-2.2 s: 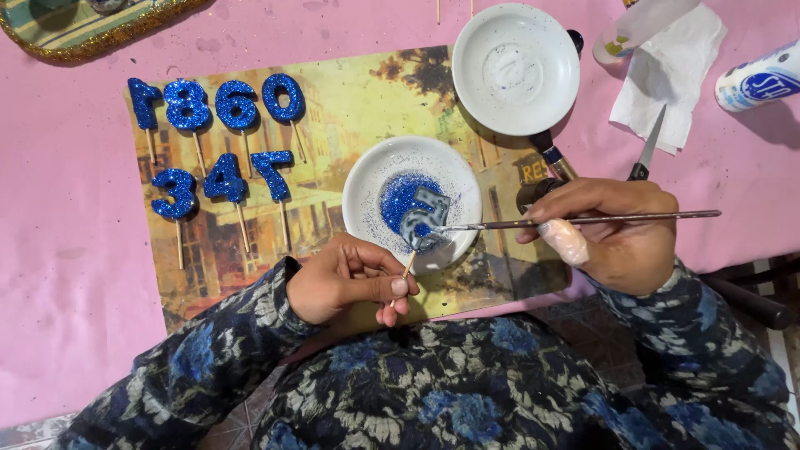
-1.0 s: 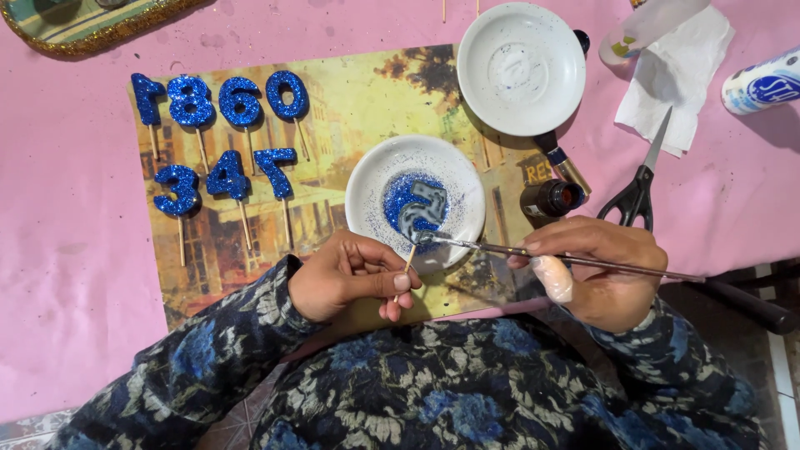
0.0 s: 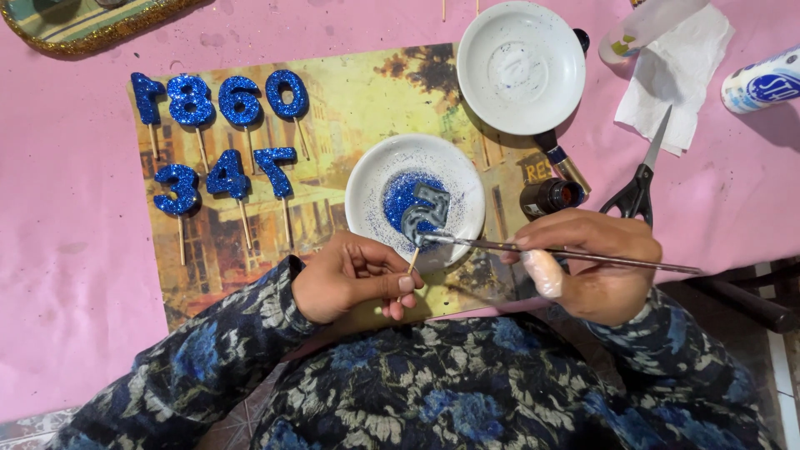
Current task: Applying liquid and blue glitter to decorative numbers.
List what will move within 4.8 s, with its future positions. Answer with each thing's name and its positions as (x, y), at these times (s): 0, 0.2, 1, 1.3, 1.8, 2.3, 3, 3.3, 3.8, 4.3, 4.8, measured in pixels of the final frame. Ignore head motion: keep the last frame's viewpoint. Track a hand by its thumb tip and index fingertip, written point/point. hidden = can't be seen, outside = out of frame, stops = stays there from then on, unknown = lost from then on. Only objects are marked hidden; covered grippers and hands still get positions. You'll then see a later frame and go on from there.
number 5 topper on a wooden stick: (425, 215) (426, 217) (426, 218) (424, 215) (426, 212) (422, 213) (406, 201) (412, 202) (422, 211) (419, 217) (420, 218)
thin brown paintbrush: (560, 254) (549, 249) (543, 243) (561, 240) (598, 217) (613, 70) (590, 76) stops
small brown glitter bottle with white label: (550, 196) (550, 196) (550, 196) (550, 196) (550, 196) (550, 196) (550, 196) (546, 203) (501, 218) (385, 210) (400, 216)
left hand: (410, 288)/(420, 285) (412, 291)/(420, 287) (412, 291)/(422, 287) (411, 287)/(419, 286) (411, 285)/(421, 284) (409, 285)/(419, 284) (401, 269)/(414, 268) (405, 269)/(417, 268) (414, 278)/(418, 278) (408, 287)/(419, 287) (409, 288)/(420, 287)
right hand: (533, 283)/(526, 243) (514, 263)/(510, 241) (512, 251)/(506, 232) (536, 262)/(531, 224) (571, 243)/(572, 207) (607, 64)/(602, 65) (735, 97)/(726, 93) (532, 236)/(573, 168) (504, 257)/(550, 172) (477, 247)/(493, 162) (469, 248)/(468, 188)

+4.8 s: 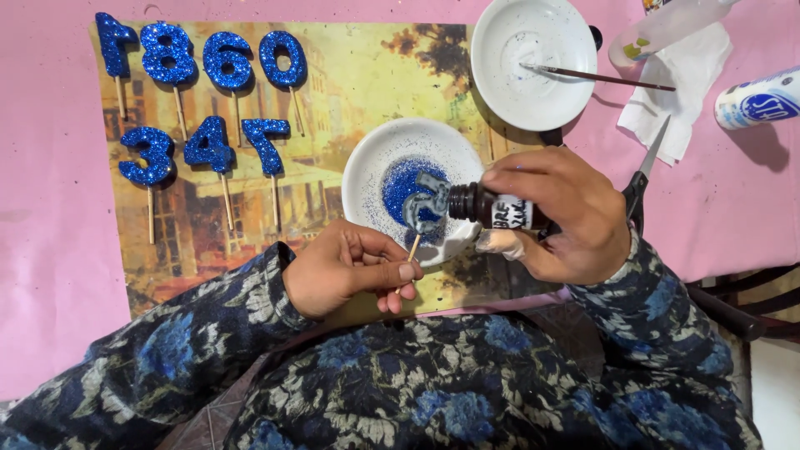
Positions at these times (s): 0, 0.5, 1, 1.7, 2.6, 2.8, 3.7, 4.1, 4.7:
small brown glitter bottle with white label: (500, 205) (511, 205) (502, 213) (493, 214) (492, 188) (493, 185) (512, 196) (510, 218) (483, 226)
right hand: (493, 240)/(494, 177) (513, 237)/(525, 162) (491, 248)/(496, 184) (495, 243)/(489, 182) (489, 221)/(488, 155) (490, 218)/(492, 149) (504, 229)/(510, 164) (509, 249)/(507, 185) (480, 251)/(475, 184)

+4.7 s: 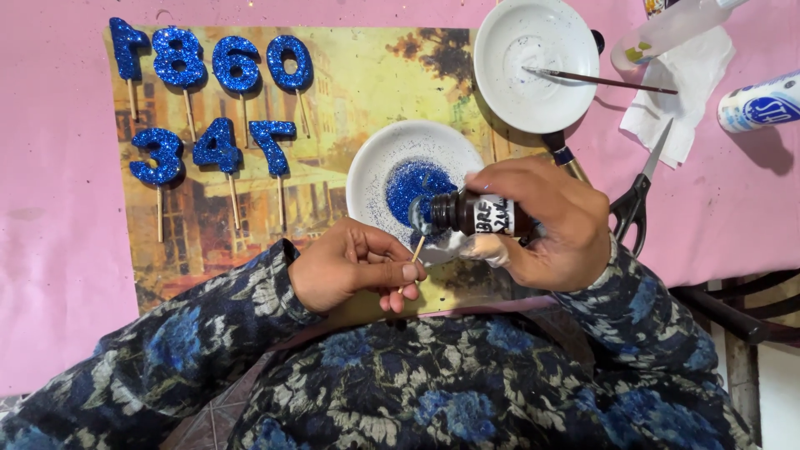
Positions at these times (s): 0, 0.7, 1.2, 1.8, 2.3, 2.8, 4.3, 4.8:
small brown glitter bottle with white label: (482, 214) (478, 209) (479, 220) (470, 220) (468, 223) (496, 223) (490, 226) (495, 216)
right hand: (480, 246)/(476, 181) (481, 240)/(479, 168) (479, 251)/(469, 191) (470, 252)/(459, 186) (466, 253)/(454, 191) (500, 255)/(497, 184) (492, 253)/(489, 192) (496, 243)/(494, 187)

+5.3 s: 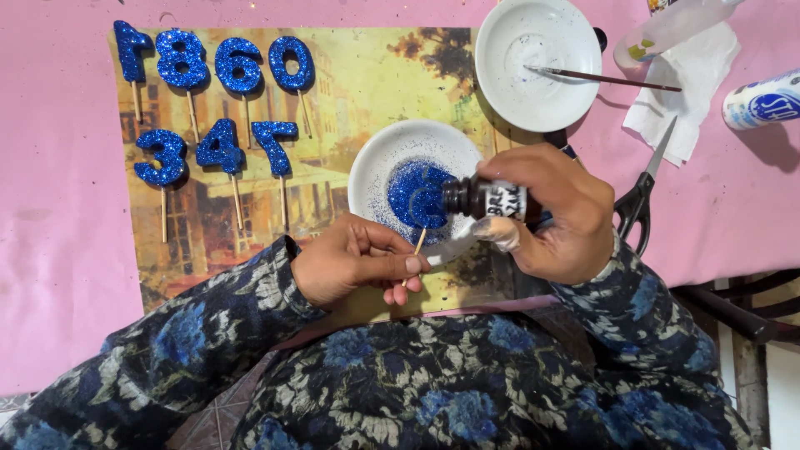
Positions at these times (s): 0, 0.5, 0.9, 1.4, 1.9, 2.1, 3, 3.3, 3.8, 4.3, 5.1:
small brown glitter bottle with white label: (492, 200) (506, 206) (512, 200) (481, 199) (509, 188) (510, 190) (502, 180) (484, 187) (496, 185) (517, 192) (516, 209)
right hand: (492, 230)/(488, 170) (505, 239)/(511, 167) (514, 236)/(519, 158) (475, 230)/(472, 168) (511, 213)/(510, 154) (517, 217)/(514, 159) (498, 216)/(509, 145) (480, 216)/(483, 157) (493, 219)/(501, 147) (511, 219)/(519, 162) (529, 231)/(520, 180)

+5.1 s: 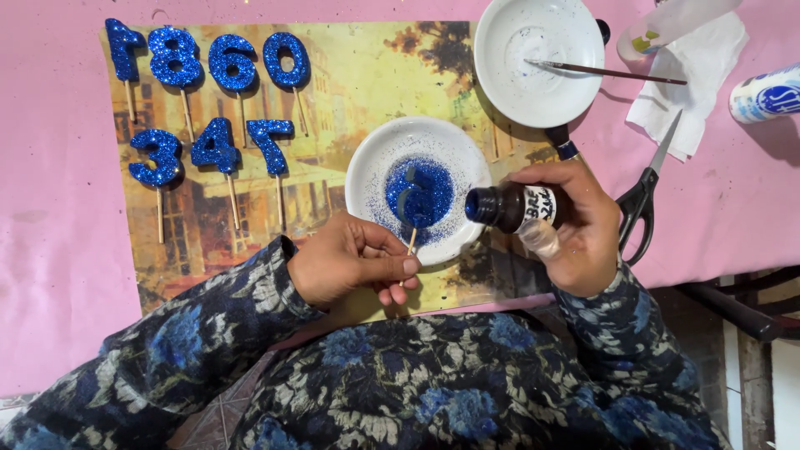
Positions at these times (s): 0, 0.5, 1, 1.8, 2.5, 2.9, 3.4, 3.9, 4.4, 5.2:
number 5 topper on a wooden stick: (418, 199) (424, 196) (437, 193) (441, 184) (447, 189) (456, 207) (446, 200) (451, 204) (452, 209) (465, 239)
thin brown paintbrush: (606, 72) (606, 72) (606, 72) (606, 72) (606, 72) (615, 78) (649, 62) (639, 68) (733, 139) (591, 319)
small brown glitter bottle with white label: (515, 206) (551, 240) (578, 226) (613, 322) (576, 220) stops
left hand: (419, 272)/(415, 271) (407, 251)/(400, 254) (422, 254)/(426, 252) (422, 243)/(423, 237) (424, 246)/(426, 236) (428, 259)/(430, 249) (427, 252)/(427, 244) (427, 257)/(429, 246) (426, 263)/(427, 259) (428, 283)/(431, 281)
right hand: (528, 229)/(520, 177) (581, 274)/(551, 218) (572, 258)/(576, 186) (583, 353)/(613, 284) (713, 180)/(676, 157) (641, 80)/(628, 86) (658, 57)/(666, 50) (678, 48)/(653, 55) outside/(772, 137) (601, 311)/(546, 300)

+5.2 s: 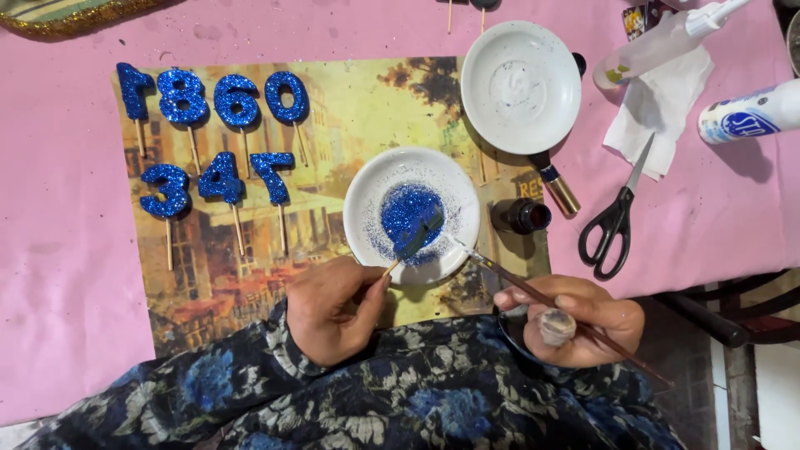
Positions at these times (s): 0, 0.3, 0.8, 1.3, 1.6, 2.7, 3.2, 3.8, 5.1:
thin brown paintbrush: (556, 310) (551, 311) (557, 302) (529, 297) (532, 304) (512, 294) (513, 304) (528, 292) (535, 300)
right hand: (561, 303)/(511, 293) (555, 305)/(511, 294) (560, 294)/(510, 292) (497, 301)/(504, 292) (528, 295)/(490, 284) (496, 301)/(494, 281) (507, 345)/(505, 293) (515, 308)/(506, 279) (510, 305)/(504, 277)

